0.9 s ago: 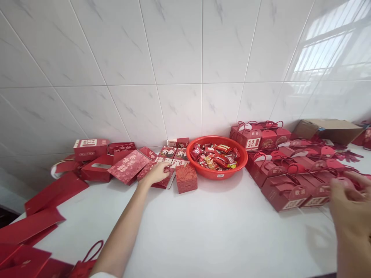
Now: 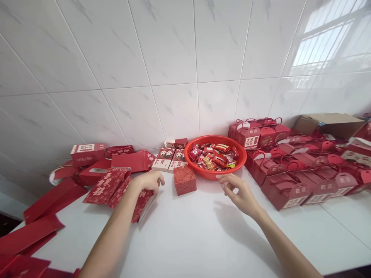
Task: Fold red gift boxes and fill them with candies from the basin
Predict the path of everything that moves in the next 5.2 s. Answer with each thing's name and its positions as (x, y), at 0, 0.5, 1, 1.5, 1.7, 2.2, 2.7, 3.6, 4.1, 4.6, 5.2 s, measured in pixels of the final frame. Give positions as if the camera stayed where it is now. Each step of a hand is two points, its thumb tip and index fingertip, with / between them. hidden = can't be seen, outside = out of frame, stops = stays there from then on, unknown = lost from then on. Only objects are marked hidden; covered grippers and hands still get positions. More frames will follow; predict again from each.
red floral gift box with gold lettering: (137, 201) (137, 205) (132, 210) (169, 203) (204, 191) (217, 185) (216, 192) stops
handful of red and gold wrapped candies: hidden hidden hidden hidden hidden hidden hidden (220, 147) (223, 146) (230, 144) (227, 144)
left hand: (153, 194)/(163, 187) (160, 208)/(164, 205) (155, 221)/(154, 207) (179, 193)/(181, 194) (200, 176)/(198, 173) (214, 173)/(214, 175) (211, 178)/(213, 174) (206, 161)/(209, 163) (208, 168)/(213, 162) (206, 172)/(210, 169) (209, 157)/(213, 146)
right hand: (224, 184)/(220, 186) (214, 199)/(210, 201) (215, 207)/(208, 209) (211, 199)/(209, 203) (228, 186)/(217, 182) (235, 175)/(231, 184) (232, 159)/(230, 166) (222, 151)/(221, 151) (221, 148)/(224, 148) (228, 139)/(229, 143) (225, 142)/(227, 144)

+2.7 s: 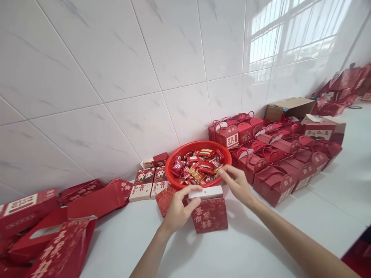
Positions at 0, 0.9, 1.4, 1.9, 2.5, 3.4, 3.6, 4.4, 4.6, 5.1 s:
handful of red and gold wrapped candies: hidden (204, 155) (206, 154) (212, 150) (210, 151) (206, 155) (206, 155) (207, 155) stops
left hand: (199, 198)/(202, 191) (189, 179)/(194, 180) (196, 183)/(200, 173) (195, 187)/(199, 181) (194, 170)/(196, 155) (191, 188)/(197, 183) (193, 186)/(197, 179) (188, 167)/(187, 159) (186, 171)/(190, 161) (201, 186)/(210, 179)
right hand: (218, 169)/(217, 177) (206, 159)/(205, 159) (205, 156)/(207, 156) (209, 145)/(211, 149) (207, 149)/(210, 151) (204, 157)/(207, 157) (204, 157)/(206, 158) (204, 152)/(205, 155) (202, 155)/(203, 156) (203, 158)/(204, 157)

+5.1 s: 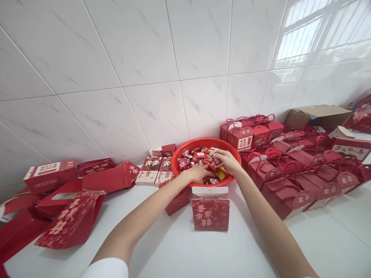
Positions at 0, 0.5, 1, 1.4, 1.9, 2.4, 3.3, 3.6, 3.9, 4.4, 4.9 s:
handful of red and gold wrapped candies: (214, 157) (214, 156) (213, 156) (214, 158) (209, 160) (209, 160) (207, 161) (207, 162) (208, 162) (219, 159) (212, 185)
left hand: (204, 183)/(214, 178) (203, 173)/(209, 172) (205, 184)/(214, 180) (205, 169)/(210, 166) (206, 156)/(205, 152) (206, 154)/(204, 150) (203, 151)/(199, 148) (201, 150)/(196, 146) (202, 150)/(198, 144) (196, 177)/(197, 184) (208, 203)/(207, 184)
right hand: (211, 155)/(212, 155) (211, 155)/(212, 155) (212, 155)/(211, 154) (213, 152)/(215, 154) (215, 152)/(216, 152) (214, 155)/(214, 152) (214, 153)/(213, 152) (212, 155)/(213, 154) (208, 158)/(210, 153) (218, 154)/(222, 146) (209, 178)/(206, 175)

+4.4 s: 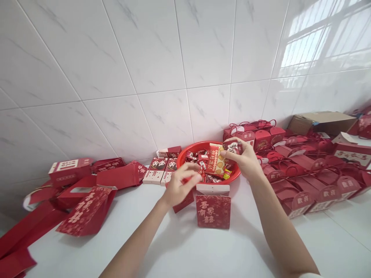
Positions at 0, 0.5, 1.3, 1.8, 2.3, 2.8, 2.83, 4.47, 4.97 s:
red floral gift box with gold lettering: (213, 209) (215, 211) (213, 209) (214, 210) (214, 209) (214, 209) (214, 209) hidden (346, 211)
handful of red and gold wrapped candies: (221, 158) (215, 181) (212, 181) (211, 177) (210, 174) (215, 177) (215, 177) hidden hidden
left hand: (200, 173)/(201, 181) (211, 198)/(210, 182) (210, 203)/(211, 181) (210, 203)/(211, 190) (210, 203)/(211, 183) (209, 202)/(211, 183) (209, 202)/(211, 182) (196, 189)/(200, 184) (195, 190)/(202, 183)
right hand: (220, 153)/(224, 147) (212, 174)/(209, 171) (210, 176)/(207, 177) (200, 182)/(204, 184) (202, 176)/(202, 179) (204, 181)/(202, 184) (204, 180)/(202, 184) unknown

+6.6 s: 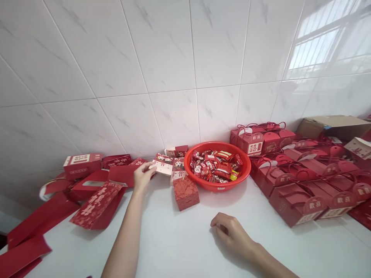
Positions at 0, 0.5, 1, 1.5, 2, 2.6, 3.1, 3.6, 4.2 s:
red and cream gift box with cartoon faces: (163, 164) (151, 189) (195, 214) (199, 209) (198, 209) (201, 208) (210, 204) stops
left hand: (156, 167)/(153, 164) (139, 167)/(141, 160) (198, 189)/(198, 186) (196, 185)/(196, 186) (190, 185)/(195, 186) (191, 183)/(199, 186) (207, 202)/(209, 184) (211, 210)/(212, 185) (206, 183)/(210, 176)
right hand: (217, 228)/(212, 233) (218, 219)/(213, 219) (213, 211)/(210, 200) (213, 187)/(211, 194) (212, 190)/(211, 194) (211, 186)/(208, 187) (224, 164)/(222, 165) (221, 179)/(215, 170) (223, 156)/(218, 155)

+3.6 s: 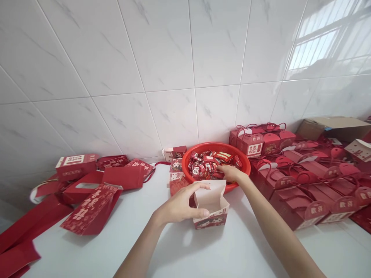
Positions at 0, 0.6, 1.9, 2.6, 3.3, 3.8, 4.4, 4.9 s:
handful of red and yellow wrapped candies: hidden (220, 161) hidden (201, 163) (200, 166) (201, 166) (198, 165) (196, 164)
left hand: (209, 215)/(210, 189) (205, 187)/(208, 179) unknown
right hand: (220, 180)/(214, 171) (222, 158)/(217, 156) (225, 170)/(220, 165) (220, 184)/(213, 182) (215, 163)/(215, 164) (212, 161)/(210, 160) (209, 178)/(206, 178) (218, 162)/(219, 165)

